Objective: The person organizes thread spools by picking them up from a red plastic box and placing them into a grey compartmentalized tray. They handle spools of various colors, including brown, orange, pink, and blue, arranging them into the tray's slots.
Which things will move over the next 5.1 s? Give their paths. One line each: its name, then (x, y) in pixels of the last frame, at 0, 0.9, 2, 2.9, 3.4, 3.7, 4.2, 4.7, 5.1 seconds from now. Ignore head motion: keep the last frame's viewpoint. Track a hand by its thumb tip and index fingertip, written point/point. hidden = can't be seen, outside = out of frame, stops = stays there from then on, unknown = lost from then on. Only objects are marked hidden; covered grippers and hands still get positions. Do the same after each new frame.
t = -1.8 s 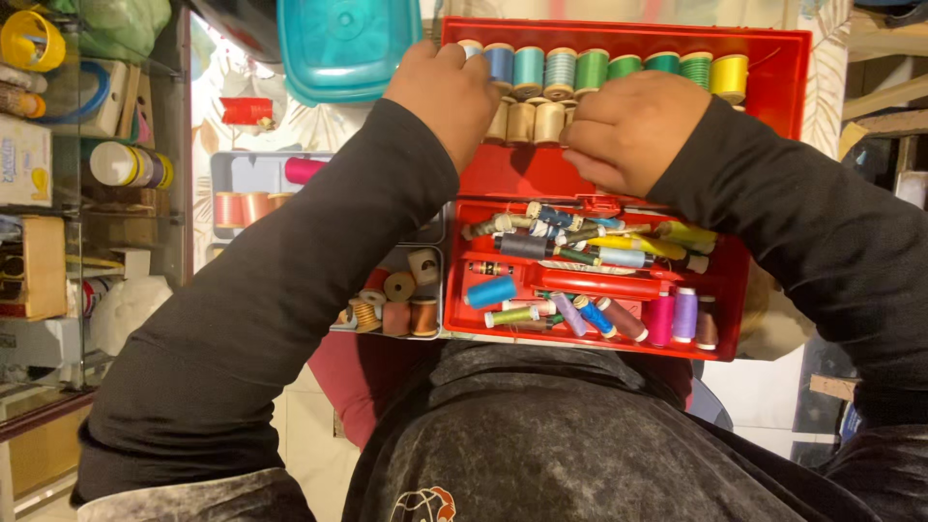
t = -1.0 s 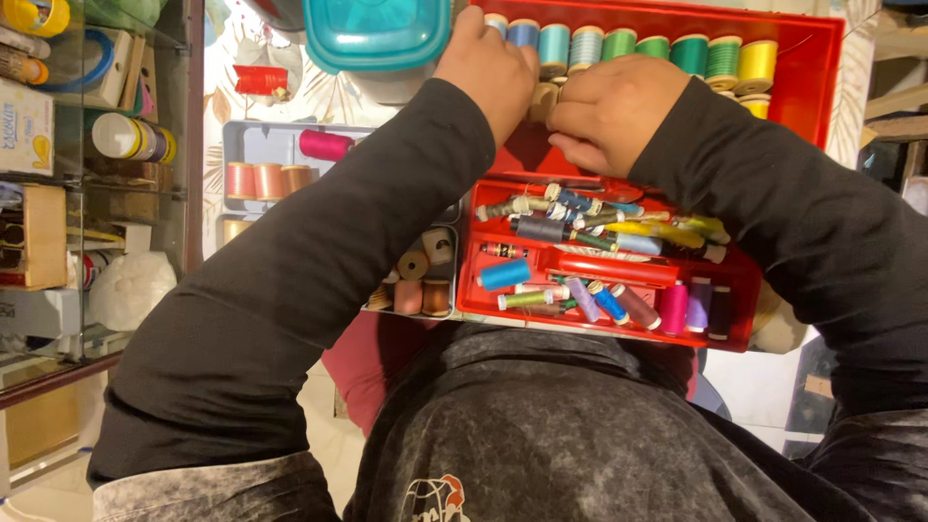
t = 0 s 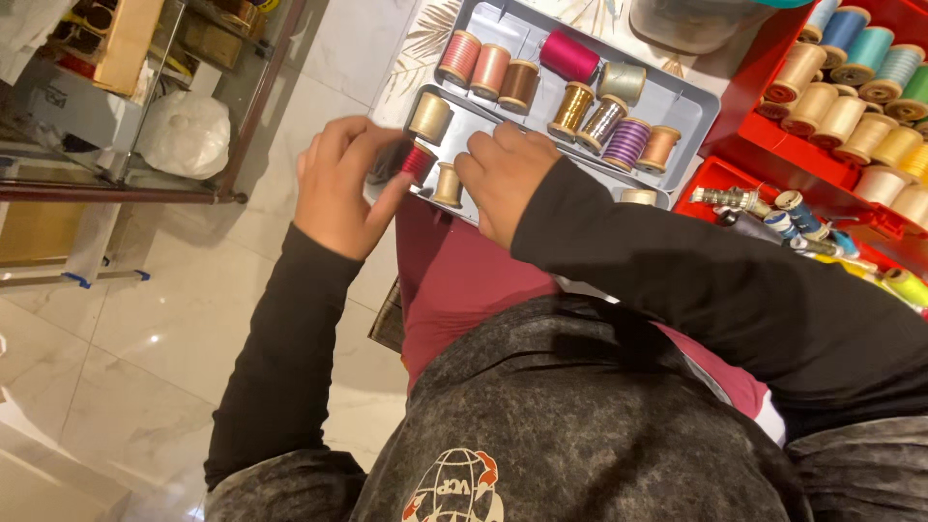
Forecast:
tan thread spool: hidden outside (805, 75) (819, 88) stops
cream thread spool: (429, 116) (436, 119) (812, 129) (854, 108) stops
slim beige thread spool: (450, 184) (450, 184) (450, 184) (450, 184) (450, 184) (443, 183) (522, 226) (619, 279) (726, 298)
left hand: (412, 180)/(402, 136) (429, 132)/(418, 100) (782, 156)/(812, 98) (728, 263)/(735, 217) (452, 245)/(463, 242) (442, 210)/(437, 167) (459, 196)/(457, 168) (616, 281)/(601, 240) (576, 220)/(570, 198)
right hand: (482, 209)/(470, 170) (917, 116)/outside (830, 105)/(840, 93) (852, 137)/(893, 110) (836, 118)/(864, 80) (653, 191)/(655, 162) (661, 193)/(664, 165) (609, 291)/(618, 249) (716, 315)/(740, 275)

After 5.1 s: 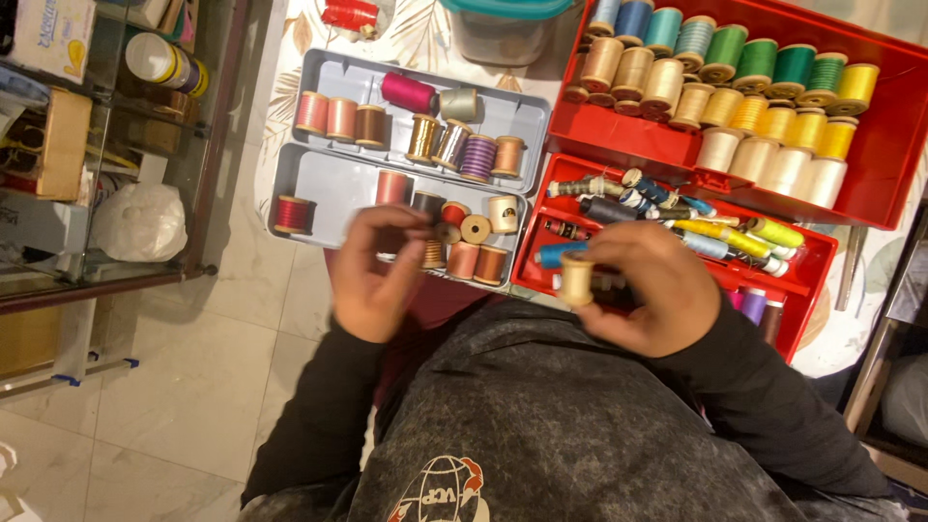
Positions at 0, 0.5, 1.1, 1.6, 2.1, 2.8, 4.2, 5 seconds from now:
slim beige thread spool: (576, 280) (643, 247) (649, 243) (714, 180) (689, 97) (686, 93) (693, 90) (693, 90)
white spool with dark mark: (503, 215) (503, 215) (503, 215) (503, 215) (503, 215) (503, 215) (500, 222) (684, 266)
orange thread spool: (476, 229) (476, 205) (481, 210) (469, 221) stops
left hand: (420, 238)/(412, 219) (458, 222)/(470, 202) (474, 222)/(471, 209) (459, 220)/(446, 208) (437, 200)/(435, 194) (488, 240)/(473, 217) (484, 238)/(488, 199) (613, 307)/(629, 281)
right hand: (574, 297)/(581, 256) (636, 267)/(664, 221) (643, 265)/(670, 216) (699, 205)/(743, 157) (677, 126)/(708, 88) (673, 127)/(710, 90) (721, 96)/(737, 104) (675, 289)/(699, 239)

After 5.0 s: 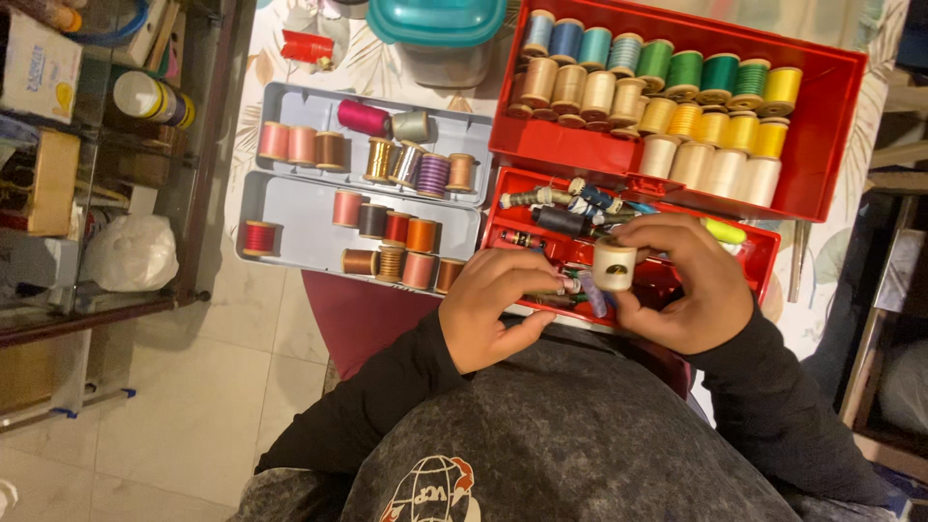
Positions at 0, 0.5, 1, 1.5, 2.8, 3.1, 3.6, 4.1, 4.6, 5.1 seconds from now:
white spool with dark mark: (613, 265) (625, 254) (655, 110) stops
orange thread spool: (422, 235) (422, 235) (422, 235) (422, 235) (422, 235) (422, 235) (422, 235) (426, 217) (427, 239) (477, 306)
left hand: (551, 308)/(563, 282) (559, 317)/(571, 284) (524, 303)/(534, 297) (611, 144)/(631, 93) (537, 133)/(533, 108) (343, 246)/(341, 257) (376, 289)/(365, 261) (392, 273)/(369, 247) (379, 269)/(365, 247) (374, 270)/(348, 231)
right hand: (608, 288)/(624, 240) (626, 280)/(636, 233) (652, 128)/(665, 82) (646, 138)/(675, 125) (644, 131)/(678, 111) (561, 215)/(565, 180) (432, 251)/(419, 239) (441, 243)/(419, 227) (439, 252)/(415, 224) (482, 314)/(469, 285)

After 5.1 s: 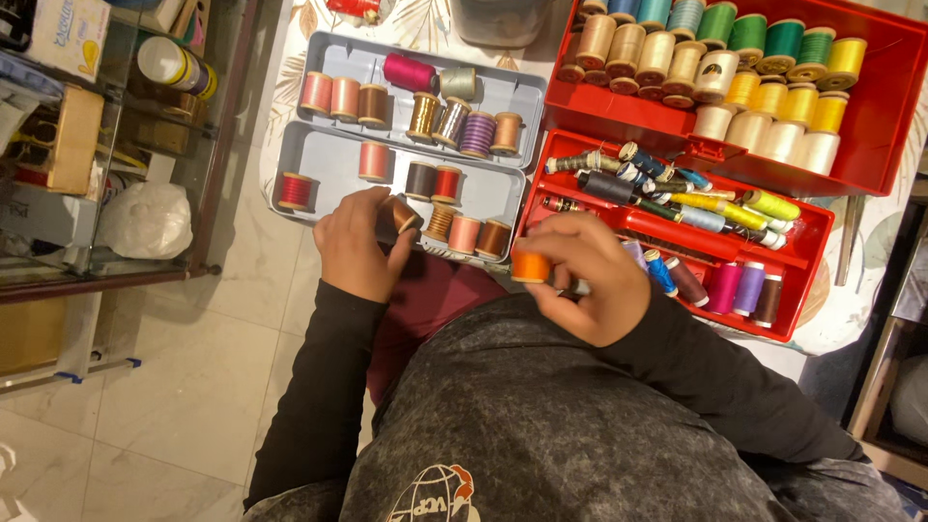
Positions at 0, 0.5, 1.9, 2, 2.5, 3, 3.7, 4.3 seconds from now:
orange thread spool: (531, 265) (534, 284) (538, 252) (546, 256) (575, 278) (578, 281) (576, 281) (685, 241)
brown thread spool: (402, 216) (409, 220) (416, 222) (417, 222) (415, 219) (412, 216) (410, 217) (420, 219)
left hand: (409, 237)/(388, 194) (419, 241)/(399, 200) (431, 233)/(409, 200) (431, 235)/(410, 200) (423, 233)/(404, 197) (421, 232)/(398, 196) (421, 228)/(394, 196) (427, 234)/(410, 202)
right hand: (531, 277)/(522, 246) (533, 298)/(526, 266) (546, 271)/(541, 238) (552, 274)/(547, 241) (566, 298)/(570, 259) (572, 294)/(573, 259) (570, 305)/(579, 261) (681, 268)/(706, 218)

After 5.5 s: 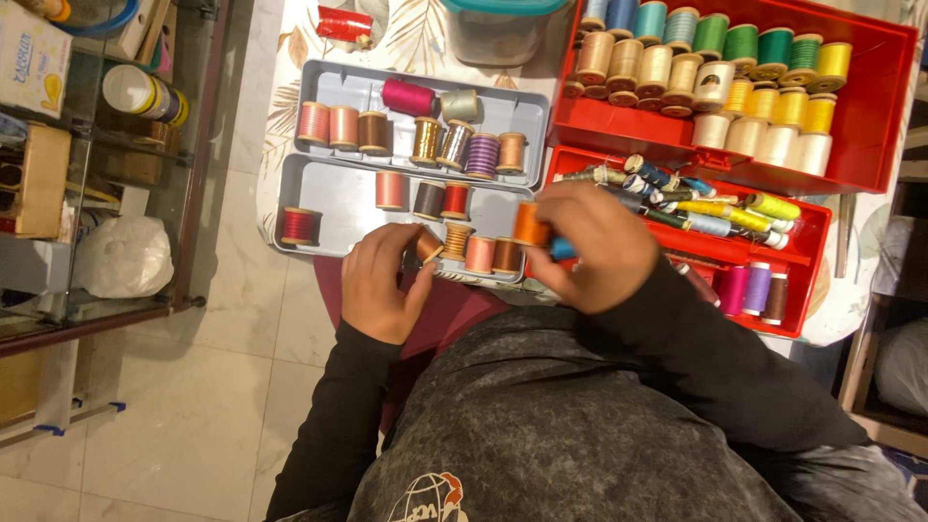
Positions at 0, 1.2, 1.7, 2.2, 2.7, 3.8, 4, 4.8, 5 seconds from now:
orange thread spool: (532, 225) (802, 162) (749, 93) (738, 92) (736, 93) (735, 94) (738, 94) (490, 219) (490, 220)
light copper thread spool: (510, 152) (513, 154) (508, 155) (505, 144) (446, 162) (355, 222) (361, 222) (419, 224) (427, 234)
left hand: (435, 261)/(419, 224) (505, 181)/(521, 141) (497, 170)/(518, 143) (508, 158)/(513, 130) (446, 179)/(437, 140) (361, 239)/(343, 209) (370, 240)/(352, 211) (428, 237)/(403, 209) (429, 253)/(406, 220)
right hand: (519, 237)/(529, 215) (787, 180)/(828, 129) (760, 114)/(776, 96) (737, 114)/(759, 95) (742, 112)/(763, 100) (739, 119)/(761, 90) (739, 117)/(758, 82) (493, 237)/(496, 215) (489, 238)/(492, 213)

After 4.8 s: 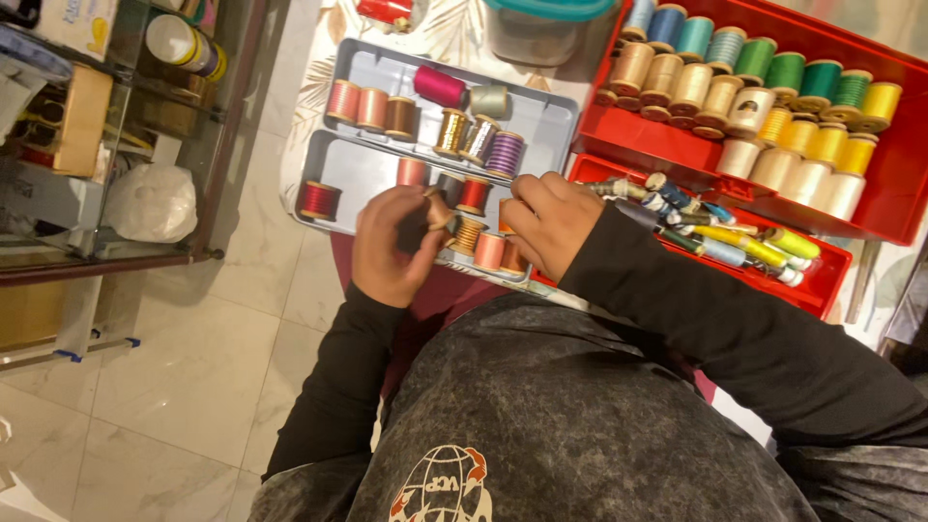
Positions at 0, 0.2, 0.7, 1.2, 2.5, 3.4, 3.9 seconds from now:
orange thread spool: (508, 216) (508, 217) (521, 216) (520, 218) (792, 127) (802, 113) (802, 113)
light copper thread spool: (438, 212) (445, 222) (447, 230) (465, 234) (527, 212) stops
red thread spool: (473, 194) (473, 194) (473, 194) (473, 194) (481, 194) (787, 158) (832, 135)
left hand: (444, 226)/(424, 196) (443, 241)/(426, 208) (451, 248)/(429, 215) (467, 255)/(451, 221) (464, 220)/(477, 176) (772, 179)/(794, 137) (743, 144)/(792, 108)
right hand: (508, 234)/(514, 214) (504, 235)/(511, 210) (519, 250)/(520, 225) (526, 236)/(515, 205) (798, 148)/(809, 104) (790, 202)/(819, 120) (829, 160)/(848, 110)

